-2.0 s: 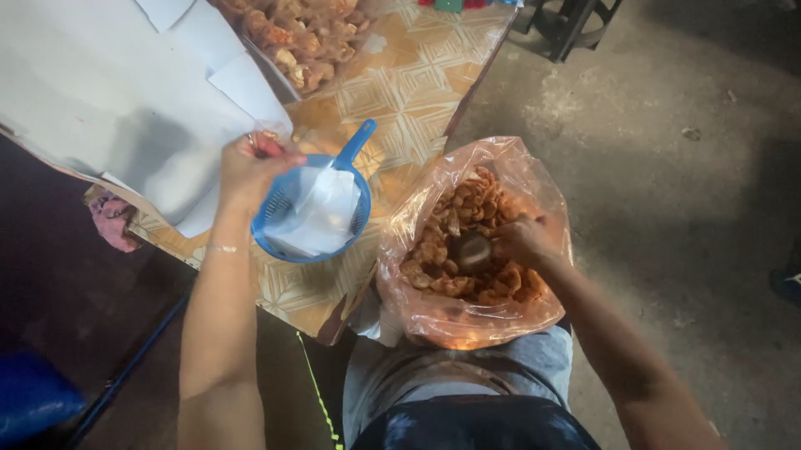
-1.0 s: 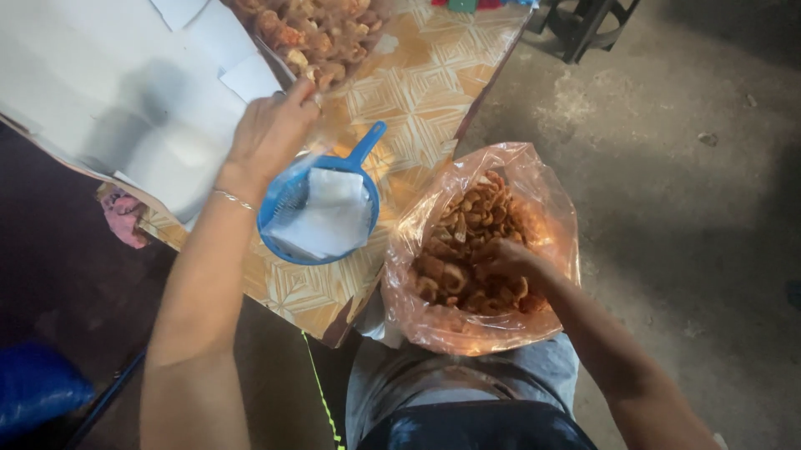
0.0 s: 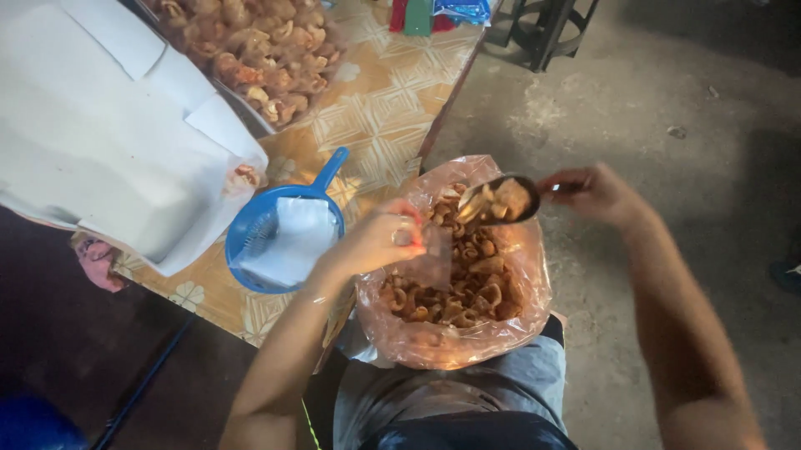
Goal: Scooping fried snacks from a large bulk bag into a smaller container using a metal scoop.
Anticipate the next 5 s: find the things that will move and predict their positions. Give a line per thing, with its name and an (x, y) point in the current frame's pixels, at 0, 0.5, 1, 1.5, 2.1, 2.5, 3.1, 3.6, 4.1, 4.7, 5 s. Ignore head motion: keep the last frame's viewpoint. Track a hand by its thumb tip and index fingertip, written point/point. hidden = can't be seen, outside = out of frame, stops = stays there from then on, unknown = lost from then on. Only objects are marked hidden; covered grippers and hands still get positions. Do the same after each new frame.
metal scoop: (503, 201) (487, 206) (464, 216) (463, 222) (459, 232) (449, 227) (519, 226) (498, 237) (483, 244) (478, 248) (475, 244)
small clear plastic bag: (425, 256) (444, 262) (431, 269) (429, 278) (429, 287) (427, 290) (179, 117) (261, 168) (241, 165) stops
left hand: (422, 254)/(415, 248) (446, 242)/(464, 233) (446, 241)/(448, 237) (444, 254)/(449, 252) (433, 267)/(425, 270) (432, 299)/(430, 291) (182, 115)/(169, 108) (268, 147)/(255, 176) (226, 156)/(211, 151) (89, 224)/(5, 202) (86, 225)/(10, 219)
right hand: (549, 202)/(538, 189) (509, 179)/(502, 174) (479, 189)/(471, 190) (480, 197)/(472, 200) (476, 205)/(471, 209) (462, 198)/(466, 200) (564, 223)/(557, 211) (536, 233)/(531, 228) (524, 240)/(516, 233) (520, 261)/(511, 239) (514, 243)/(509, 236)

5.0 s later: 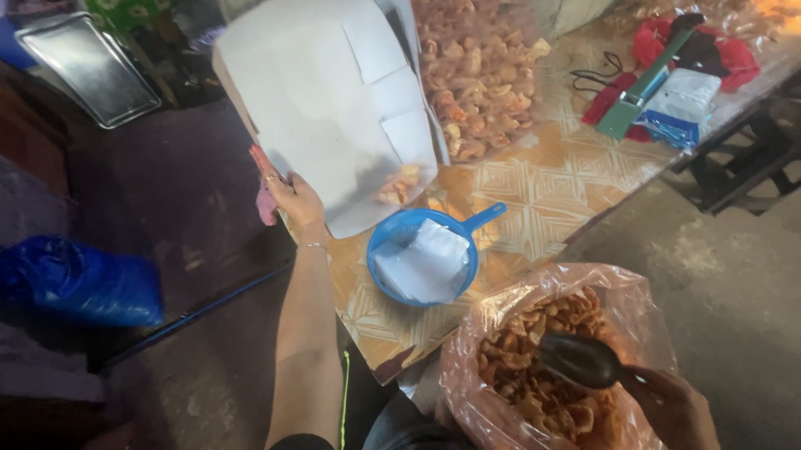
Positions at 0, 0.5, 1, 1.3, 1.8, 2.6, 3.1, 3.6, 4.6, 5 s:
metal scoop: (579, 360) (554, 368) (539, 372) (527, 373) (519, 374) (584, 342) (621, 338) (593, 328) (580, 347) (642, 335)
small clear plastic bag: hidden hidden (421, 288) (441, 246) (463, 208) (544, 315) (561, 355) (548, 358) (521, 391) (465, 196)
left hand: (287, 176)/(252, 152) (412, 281)/(419, 266) (442, 300)/(449, 294) (450, 247)/(444, 248) (472, 214)/(456, 216) (525, 321)/(526, 313) (555, 350)/(556, 347) (548, 353)/(561, 345) (540, 370)/(535, 369) (438, 194)/(471, 186)
right hand: (627, 384)/(624, 373) (582, 364)/(581, 359) (557, 369)/(562, 366) (535, 379)/(538, 365) (535, 376)/(533, 364) (623, 363)/(620, 347) (664, 339)/(653, 326) (621, 313)/(612, 306) (603, 318)/(598, 321) (710, 350)/(697, 335)

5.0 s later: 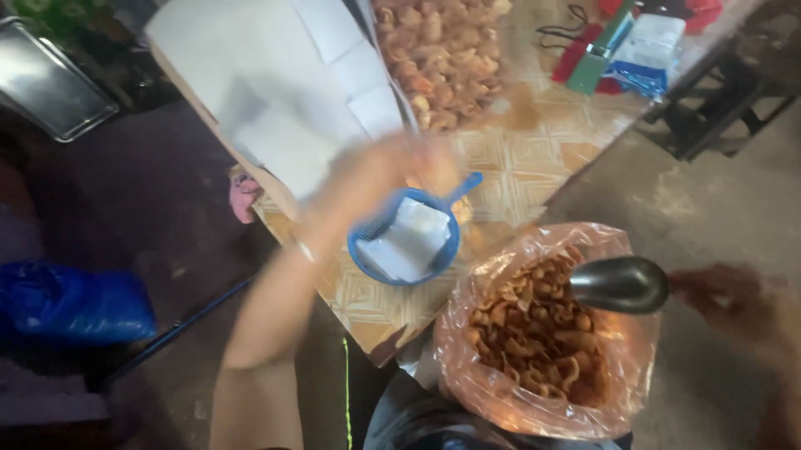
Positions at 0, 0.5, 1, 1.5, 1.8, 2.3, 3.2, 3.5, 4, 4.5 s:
metal scoop: (619, 285) (540, 330) (507, 336) (499, 338) (499, 337) (499, 340) (507, 322) (501, 319) (496, 334) (503, 325)
small clear plastic bag: (432, 169) (379, 162) (362, 160) stops
small clear plastic bag: hidden hidden (391, 258) (387, 254) (388, 225) (434, 193) (504, 249) (478, 245) (482, 227) (507, 262)
left hand: (405, 169)/(436, 157) (384, 159)/(377, 154) (378, 262)/(383, 261) (384, 270)/(382, 259) (395, 224)/(376, 218) (420, 179)/(417, 180) (479, 258)/(477, 258) (472, 249)/(474, 245) (460, 263)/(454, 243) (465, 268)/(467, 246)
right hand: (683, 290)/(670, 278) (571, 332)/(567, 322) (536, 330)/(528, 319) (518, 330)/(514, 321) (519, 341)/(515, 325) (518, 339)/(516, 335) (545, 326)/(539, 316) (540, 313)/(527, 309) (511, 343)/(502, 334) (542, 326)/(534, 320)

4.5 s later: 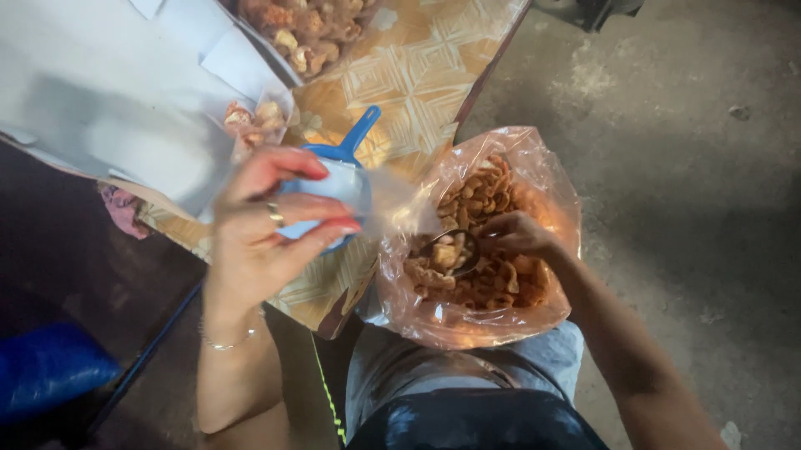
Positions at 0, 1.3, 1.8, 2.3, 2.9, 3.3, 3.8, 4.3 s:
metal scoop: (449, 254) (498, 202) (486, 206) (499, 220) (470, 244) (455, 260) (448, 256) (439, 266)
small clear plastic bag: (390, 210) (460, 252) (467, 278) (206, 39) (247, 96) stops
small clear plastic bag: hidden hidden hidden hidden hidden (312, 226) (306, 201) (322, 111)
left hand: (354, 228)/(347, 203) (479, 250)/(468, 231) (480, 272)/(472, 281) (202, 25)/(196, 30) (307, 200)/(303, 188) (302, 240)/(304, 238) (319, 188)/(312, 184) (329, 124)/(330, 121)
right hand: (485, 243)/(477, 239) (518, 171)/(506, 169) (516, 168)/(511, 163) (546, 209)/(534, 202) (500, 233)/(494, 229) (475, 263)/(468, 250) (464, 269)/(459, 257) (470, 262)/(460, 252)

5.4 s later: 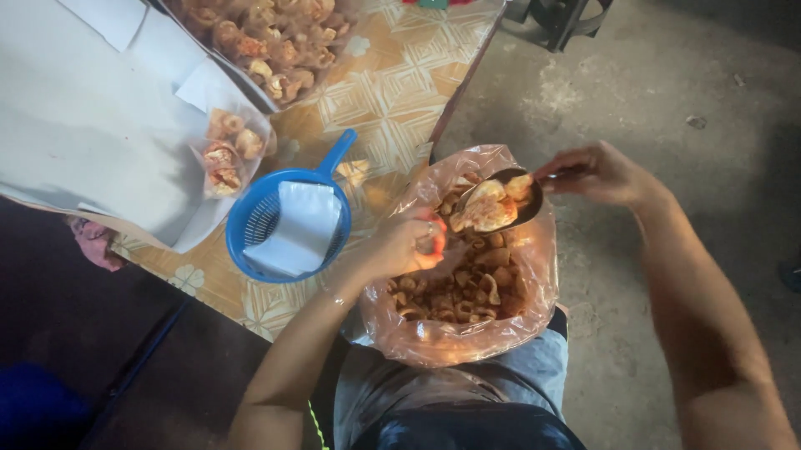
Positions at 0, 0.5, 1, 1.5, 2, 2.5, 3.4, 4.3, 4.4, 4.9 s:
metal scoop: (503, 200) (482, 219) (469, 225) (467, 228) (445, 287) (445, 287) (445, 287) (445, 287) (445, 287) (445, 274)
small clear plastic bag: (441, 256) (442, 275) (436, 274) (413, 274) (408, 230) (463, 262) (446, 255) (457, 248) (455, 251) (408, 220)
left hand: (440, 260)/(439, 250) (451, 264)/(456, 250) (459, 277)/(462, 243) (411, 262)/(407, 257) (434, 231)/(421, 129) (446, 282)/(468, 251) (415, 300)/(434, 246) (423, 301)/(437, 249) (429, 300)/(440, 234) (416, 255)/(401, 237)
right hand: (546, 191)/(536, 176) (504, 190)/(493, 186) (487, 194)/(476, 200) (508, 217)/(498, 209) (438, 217)/(452, 203) (478, 205)/(469, 218) (472, 233)/(460, 219) (490, 216)/(478, 211) (479, 224)/(468, 222) (486, 257)/(482, 248)

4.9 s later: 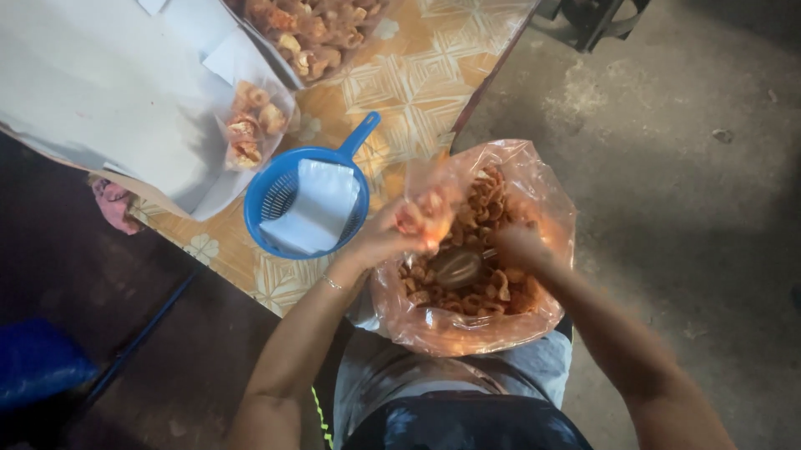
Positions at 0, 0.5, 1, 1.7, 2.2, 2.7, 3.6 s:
metal scoop: (457, 267) (458, 273) (439, 279) (474, 246) (536, 194) (550, 207) (536, 236)
small clear plastic bag: (429, 209) (428, 219) (425, 205) (415, 204) (452, 223) (454, 226) (430, 232)
left hand: (435, 245)/(421, 225) (400, 202)/(440, 208) (434, 250)/(420, 221) (421, 248)/(410, 192) (445, 259)/(448, 196) (454, 245)/(452, 207) (435, 253)/(416, 223)
right hand: (499, 254)/(496, 245) (476, 260)/(471, 253) (467, 272)/(461, 259) (514, 242)/(506, 232) (589, 172)/(573, 171) (600, 181)/(586, 188) (581, 225)/(568, 229)

